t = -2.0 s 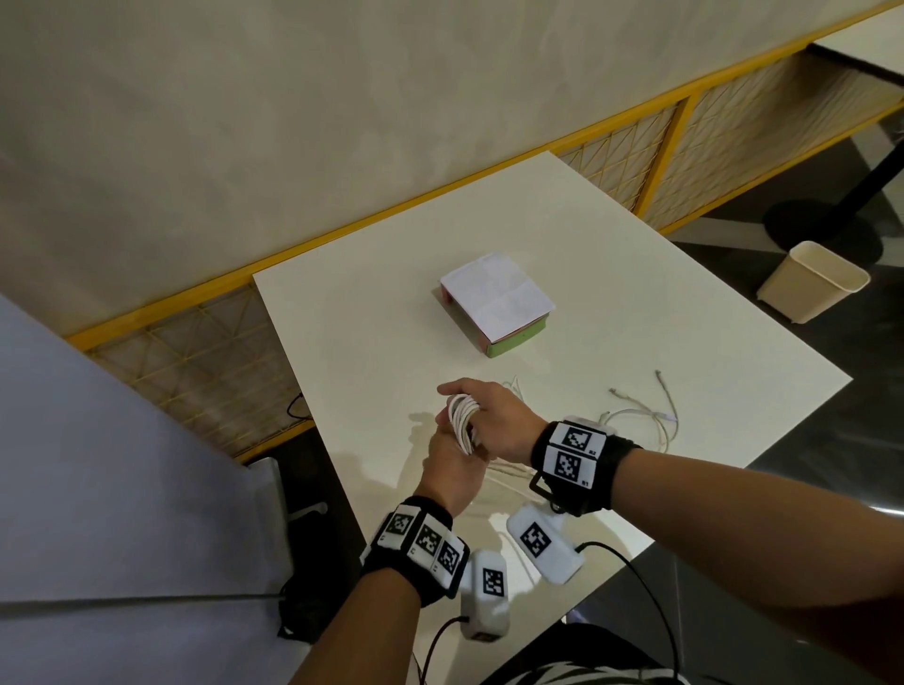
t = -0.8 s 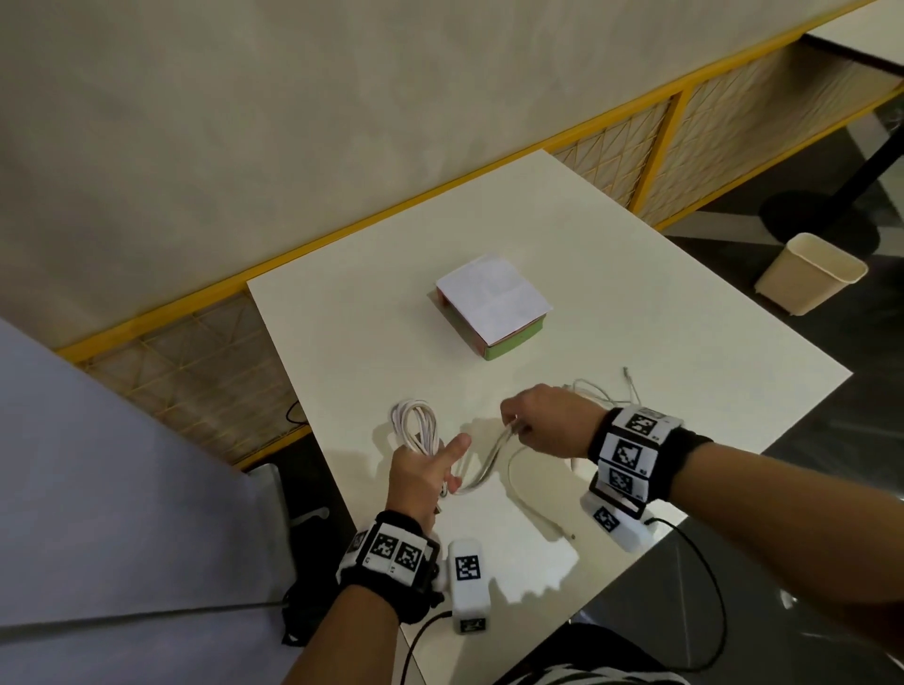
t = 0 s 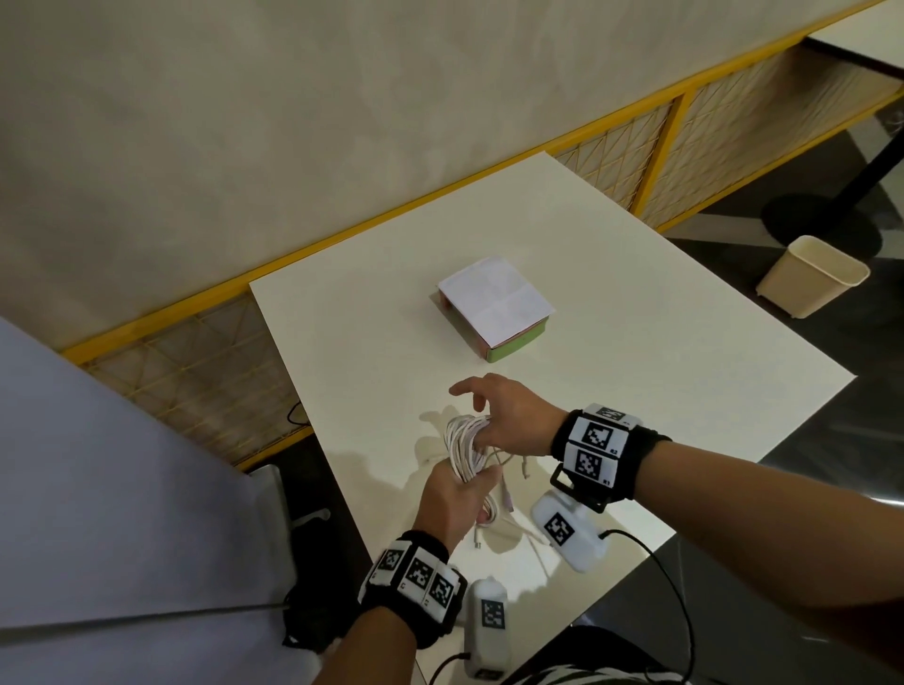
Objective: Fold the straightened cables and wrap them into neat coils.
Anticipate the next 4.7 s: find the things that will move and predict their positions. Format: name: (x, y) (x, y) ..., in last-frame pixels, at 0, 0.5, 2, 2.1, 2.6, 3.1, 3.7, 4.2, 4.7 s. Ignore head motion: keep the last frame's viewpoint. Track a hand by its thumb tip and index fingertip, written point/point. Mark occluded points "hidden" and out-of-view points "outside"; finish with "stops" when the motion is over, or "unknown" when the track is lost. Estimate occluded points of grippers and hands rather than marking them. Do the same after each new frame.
bundle of white cables: (466, 452) (465, 433) (413, 416) (407, 416) (396, 427) (468, 453) (472, 452) (469, 461) (483, 460)
left hand: (494, 464)/(484, 494) (502, 452)/(499, 447) (446, 410)/(453, 426) (440, 412)/(448, 429) (429, 423)/(433, 439) (506, 496)/(480, 475) (505, 459)/(492, 484) (496, 473)/(495, 488) (519, 473)/(514, 467)
right hand: (475, 437)/(450, 389) (480, 421)/(466, 430) (455, 498)/(455, 516) (464, 495)/(477, 511) (513, 477)/(519, 488) (507, 479)/(511, 493) (483, 431)/(481, 463) (494, 457)/(482, 390) (457, 390)/(452, 415)

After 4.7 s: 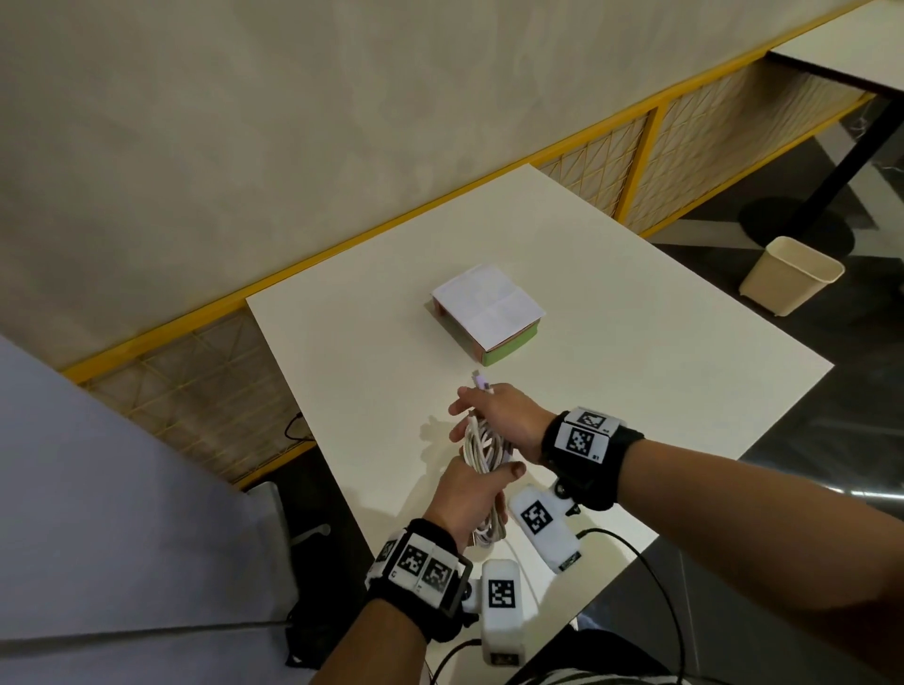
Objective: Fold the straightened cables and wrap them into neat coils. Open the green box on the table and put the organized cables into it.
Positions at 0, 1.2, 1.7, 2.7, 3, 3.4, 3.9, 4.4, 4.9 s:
bundle of white cables: (483, 455) (430, 390) (477, 335) (475, 338) (478, 335) (520, 339) (527, 340) (530, 335) (553, 323)
green box drawer: (510, 345) (510, 345) (519, 331) (545, 355) (543, 349) (539, 315) stops
left hand: (519, 466)/(513, 461) (455, 409)/(450, 421) (498, 353)/(494, 359) (499, 353)/(495, 362) (502, 350)/(501, 362) (532, 355)/(539, 360) (550, 364)/(554, 364) (570, 378)/(552, 359) (520, 380)/(503, 366)
right hand: (455, 388)/(452, 413) (526, 386)/(523, 359) (538, 365)/(516, 329) (575, 393)/(579, 395) (576, 387)/(579, 380) (516, 344)/(517, 357) (506, 347)/(517, 358) (516, 343)/(525, 360) (548, 333)/(556, 332)

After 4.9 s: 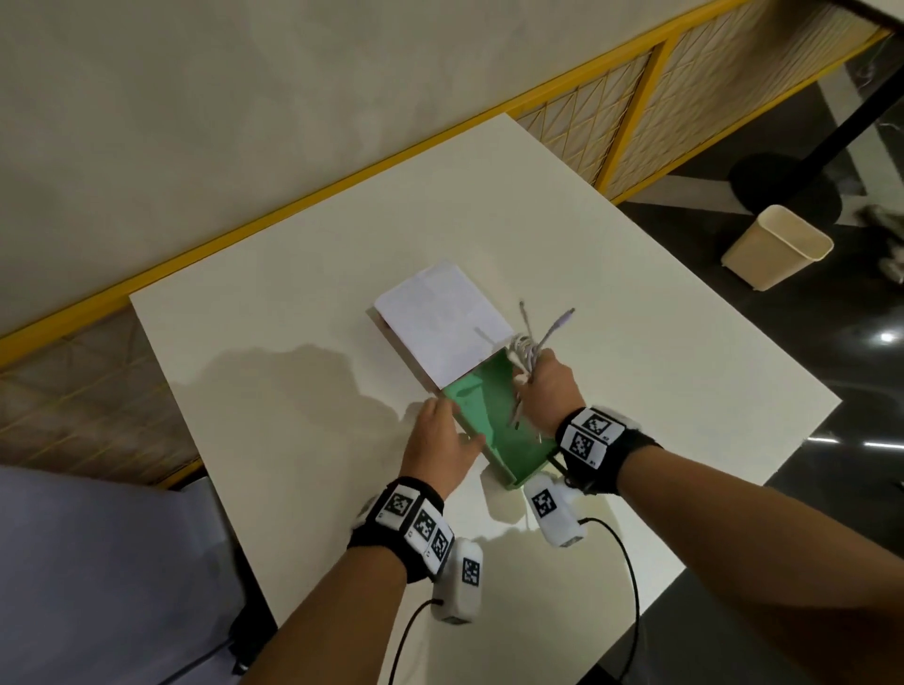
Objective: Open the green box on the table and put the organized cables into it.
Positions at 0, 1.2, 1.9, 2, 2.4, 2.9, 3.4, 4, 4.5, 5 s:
bundle of white cables: (525, 359) (497, 394) (496, 375) (493, 374) (491, 385) (493, 387) (494, 386) (494, 382) (491, 381) (486, 389)
left hand: (481, 434)/(460, 410) (484, 439)/(475, 412) (492, 431)/(473, 408) (493, 431)/(474, 411) (473, 403)/(458, 409) (472, 397)/(462, 396) (482, 410)/(476, 361) (478, 448)/(488, 408) (486, 423)/(493, 389) (430, 374)/(427, 349)
right hand: (518, 374)/(528, 369) (528, 424)/(528, 426) (520, 385)/(520, 382) (519, 382)/(517, 380) (510, 387)/(511, 387) (489, 414)/(516, 358) (485, 406)/(514, 365) (489, 403)/(514, 364) (490, 433)/(494, 379) (471, 433)/(489, 381)

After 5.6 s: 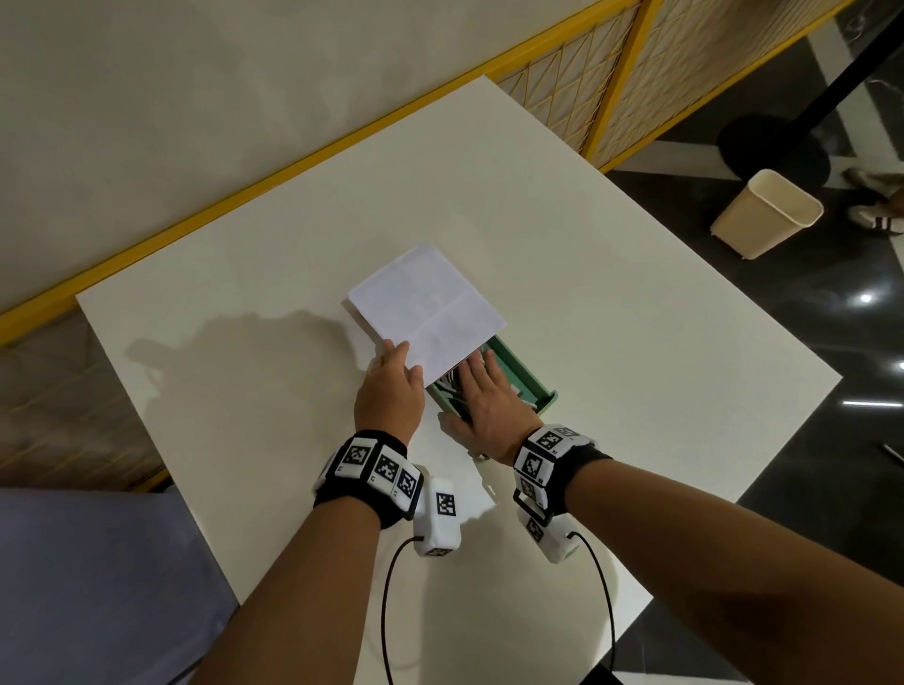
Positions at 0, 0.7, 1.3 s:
bundle of white cables: (455, 381) (481, 392) (481, 392)
left hand: (412, 365)/(402, 341) (413, 366)/(416, 324) (414, 363)/(426, 337)
right hand: (440, 413)/(456, 355) (565, 391)/(584, 372) (512, 384)/(522, 385)

